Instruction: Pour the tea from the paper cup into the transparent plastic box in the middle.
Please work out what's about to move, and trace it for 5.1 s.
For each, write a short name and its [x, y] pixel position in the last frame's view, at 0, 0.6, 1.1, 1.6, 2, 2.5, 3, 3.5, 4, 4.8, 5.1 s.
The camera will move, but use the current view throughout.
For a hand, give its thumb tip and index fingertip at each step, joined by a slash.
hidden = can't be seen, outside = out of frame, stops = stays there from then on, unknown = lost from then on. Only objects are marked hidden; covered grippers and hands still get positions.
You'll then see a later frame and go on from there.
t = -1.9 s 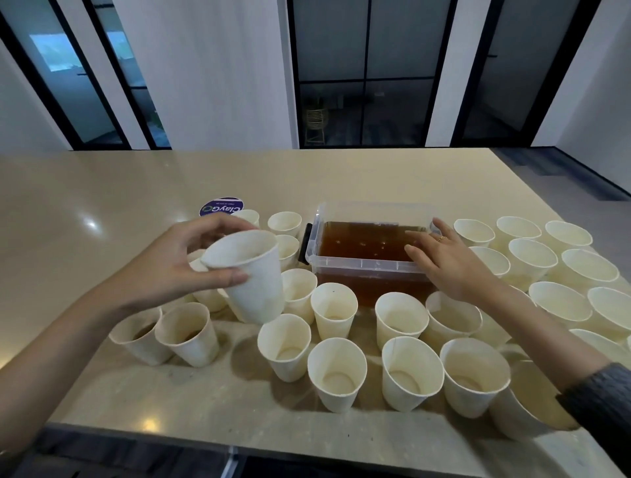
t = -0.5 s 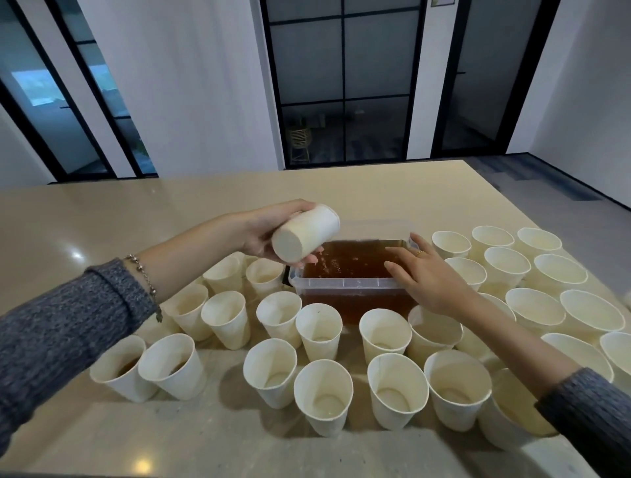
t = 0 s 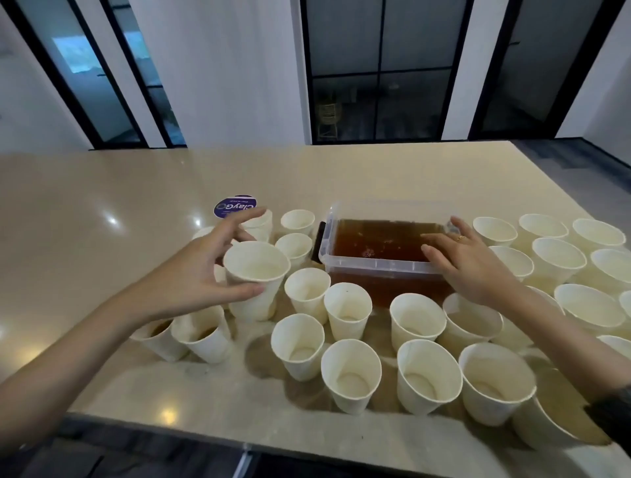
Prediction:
white paper cup: [256, 278] [260, 337] [259, 331] stops
white paper cup: [203, 333] [203, 333] [203, 333] [203, 335] [184, 294] [261, 208] [338, 228] [326, 209] [190, 315] [213, 325] [210, 331]
left hand: [268, 291]/[268, 211] [266, 354]/[270, 298] [211, 318]/[208, 285] [216, 344]/[215, 305] [201, 295]/[200, 243] [261, 166]/[273, 154] [376, 202]/[359, 225] [342, 181]/[326, 168] [204, 330]/[215, 251] [228, 345]/[228, 286] [230, 353]/[229, 292]
right hand: [427, 245]/[424, 238] [426, 244]/[423, 238] [425, 245]/[425, 237] [424, 248]/[434, 219] [426, 248]/[431, 221] [425, 246]/[429, 221] [425, 245]/[428, 222] [426, 245]/[428, 225] stops

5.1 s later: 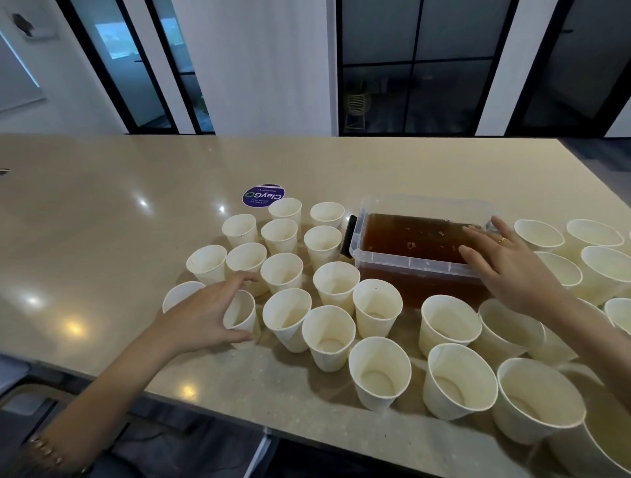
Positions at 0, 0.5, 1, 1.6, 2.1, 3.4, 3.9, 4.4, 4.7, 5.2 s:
white paper cup: [183, 300] [183, 300] [186, 303] [220, 203] [359, 198] [291, 192] [171, 255] [188, 304] stops
left hand: [259, 339]/[259, 280] [184, 332]/[178, 270] [215, 328]/[194, 296] [232, 231]/[220, 202] [370, 227]/[355, 189] [305, 197]/[282, 168] [195, 265]/[152, 225] [212, 317]/[170, 275] [214, 329]/[152, 284] [235, 260]/[227, 217]

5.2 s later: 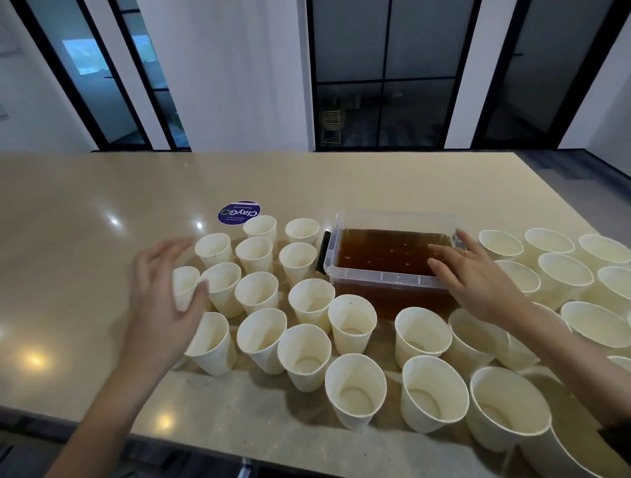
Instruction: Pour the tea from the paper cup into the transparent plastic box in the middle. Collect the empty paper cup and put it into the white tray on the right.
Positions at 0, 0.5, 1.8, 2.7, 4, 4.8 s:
white paper cup: [603, 254] [603, 254] [603, 254] outside hidden hidden
white paper cup: [614, 286] [614, 286] [614, 286] outside hidden hidden
white paper cup: [562, 278] [562, 278] [562, 278] [562, 278] [562, 278] outside
left hand: [205, 283]/[196, 239] [383, 228]/[392, 221] [389, 207]/[388, 205] [486, 235]/[482, 239] [567, 250]/[569, 252] outside
right hand: [434, 259]/[431, 246] [430, 259]/[433, 237] [618, 273]/[616, 259] outside outside outside

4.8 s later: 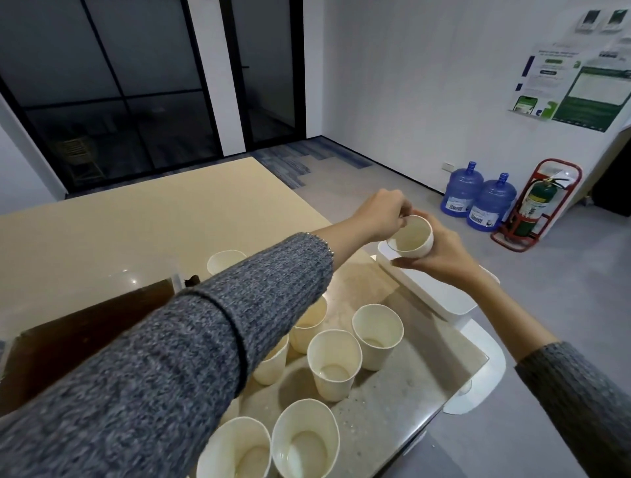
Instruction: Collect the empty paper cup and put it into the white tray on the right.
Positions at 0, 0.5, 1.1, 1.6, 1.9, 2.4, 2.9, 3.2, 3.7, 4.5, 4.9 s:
white paper cup: [377, 335] [377, 335] [377, 317] [432, 249] hidden hidden hidden hidden hidden hidden hidden
white paper cup: [310, 319] [310, 319] [310, 319] [310, 319] [309, 317] [419, 234] hidden hidden hidden hidden hidden
white paper cup: [334, 364] [334, 364] [334, 364] [334, 364] [334, 364] [334, 364] [334, 364] [334, 364] [353, 324] [430, 299] [460, 290]
white paper cup: [270, 360] [270, 360] [270, 360] [270, 360] [270, 360] [270, 360] [270, 360] [270, 360] [266, 348] [425, 233] [404, 263]
white paper cup: [241, 304] [241, 304] [241, 304] [241, 304] [241, 304] [241, 304] [241, 304] [241, 304] [235, 322] hidden hidden
left hand: [403, 219]/[406, 218] [395, 258]/[397, 256] [328, 304]/[333, 297] [323, 301]/[327, 297] [308, 289]/[313, 289] [392, 234]/[387, 236] [315, 282]/[326, 268] [267, 314]/[290, 304] [272, 323]/[272, 319] [408, 212]/[412, 224] [391, 243]/[401, 236]
right hand: [392, 264]/[406, 210] [417, 267]/[430, 237] [378, 295]/[380, 300] [443, 230]/[450, 241] [423, 234]/[433, 230] [466, 205]/[460, 215] [387, 280]/[381, 275] [333, 341]/[323, 320] [366, 297]/[362, 302] [473, 260]/[474, 253] [474, 274]/[465, 266]

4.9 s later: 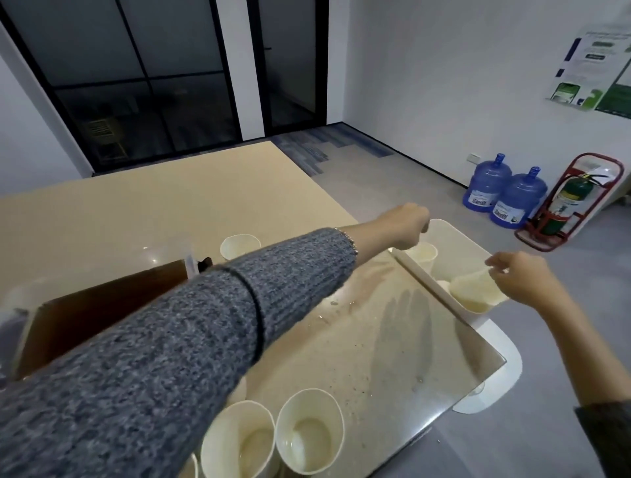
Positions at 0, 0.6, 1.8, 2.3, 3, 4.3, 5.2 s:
white paper cup: [241, 249] [240, 264] [363, 235] hidden hidden hidden hidden
white paper cup: [215, 378] [215, 378] [215, 378] [215, 378] [215, 378] [288, 296] [454, 249]
white paper cup: [240, 442] [240, 442] [240, 442] [240, 442] [240, 442] [389, 275] hidden
white paper cup: [310, 432] [310, 432] [310, 432] [310, 432] [310, 432] [425, 299] hidden
left hand: [409, 236]/[419, 229] [260, 259]/[266, 228] [366, 235]/[350, 230] [326, 248]/[325, 242] [217, 390]/[254, 345] [273, 263]/[283, 269] [420, 249]/[426, 237]
right hand: [496, 272]/[487, 263] [381, 250]/[383, 243] [352, 257]/[374, 230] [444, 252]/[469, 249] outside/[266, 373] [406, 295]/[413, 276] [442, 270]/[460, 229]

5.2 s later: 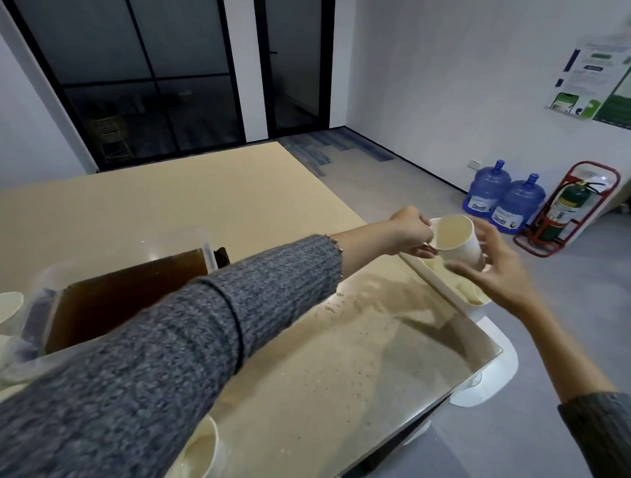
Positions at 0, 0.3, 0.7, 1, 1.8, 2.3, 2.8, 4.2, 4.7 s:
white paper cup: [456, 242] [463, 264] [458, 256] [455, 262] [463, 277] hidden hidden hidden hidden
white paper cup: [84, 420] [84, 420] [84, 420] [84, 420] [84, 420] [84, 420] [84, 420] [84, 420] [59, 387]
left hand: [424, 243]/[429, 232] [437, 256]/[433, 240] [418, 260]/[421, 254] [415, 263]/[418, 257] [402, 271]/[402, 272] [368, 264]/[370, 264] [241, 318]/[254, 308] [104, 442]/[111, 430] [29, 417]/[30, 403]
right hand: [444, 263]/[462, 224] [442, 281]/[468, 245] [437, 273]/[464, 237] [439, 274]/[454, 247] [457, 265]/[465, 273] [455, 250]/[463, 247] [291, 313]/[286, 290] [169, 422]/[162, 402] [181, 423]/[178, 391]

